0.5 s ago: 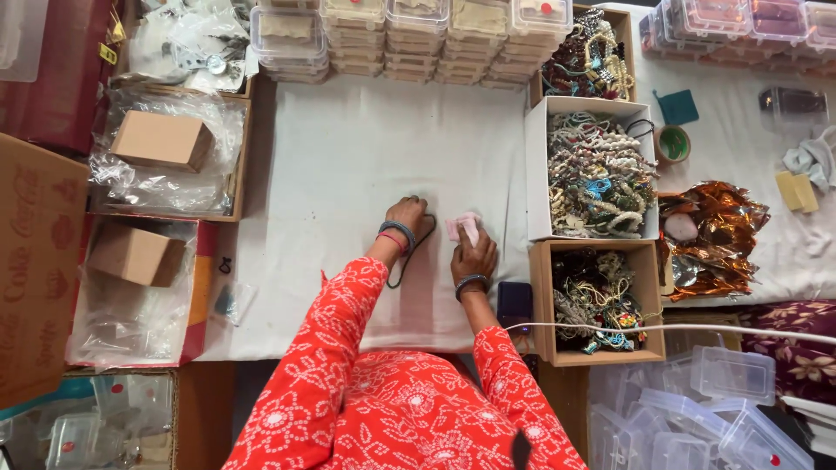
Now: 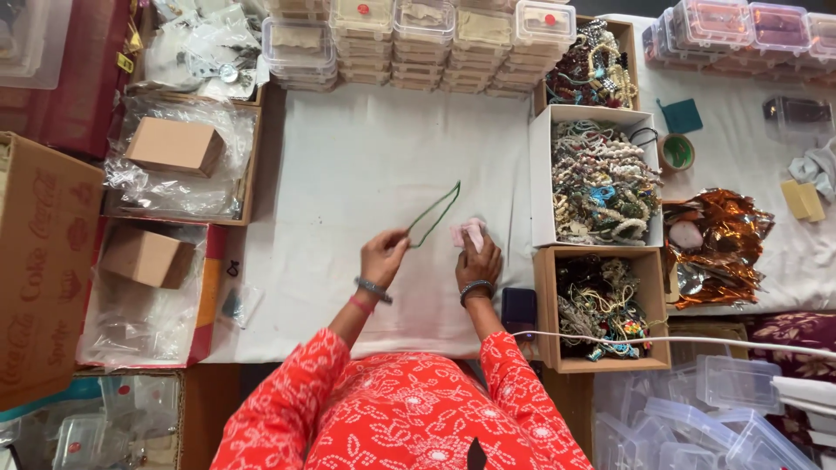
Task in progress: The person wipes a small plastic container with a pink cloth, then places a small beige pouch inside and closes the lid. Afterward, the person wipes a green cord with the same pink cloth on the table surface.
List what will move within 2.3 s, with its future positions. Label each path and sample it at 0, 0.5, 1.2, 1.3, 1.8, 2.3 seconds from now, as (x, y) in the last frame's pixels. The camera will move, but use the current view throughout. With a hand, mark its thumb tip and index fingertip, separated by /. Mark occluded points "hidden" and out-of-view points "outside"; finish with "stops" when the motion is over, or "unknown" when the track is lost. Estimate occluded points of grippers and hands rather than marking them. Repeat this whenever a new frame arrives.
green beaded cord: (435, 214) (413, 235) (412, 253) (414, 244) (409, 254) (406, 254)
pink cloth: (469, 232) (467, 234) (453, 238) (409, 263) (414, 243) (416, 218)
left hand: (407, 243)/(405, 231) (397, 268)/(389, 237) (399, 304)/(396, 275) stops
right hand: (466, 252)/(464, 231) (465, 252)/(464, 232) (458, 259)/(451, 240) (431, 274)/(421, 258) (421, 262)/(409, 247) (429, 240)/(413, 222)

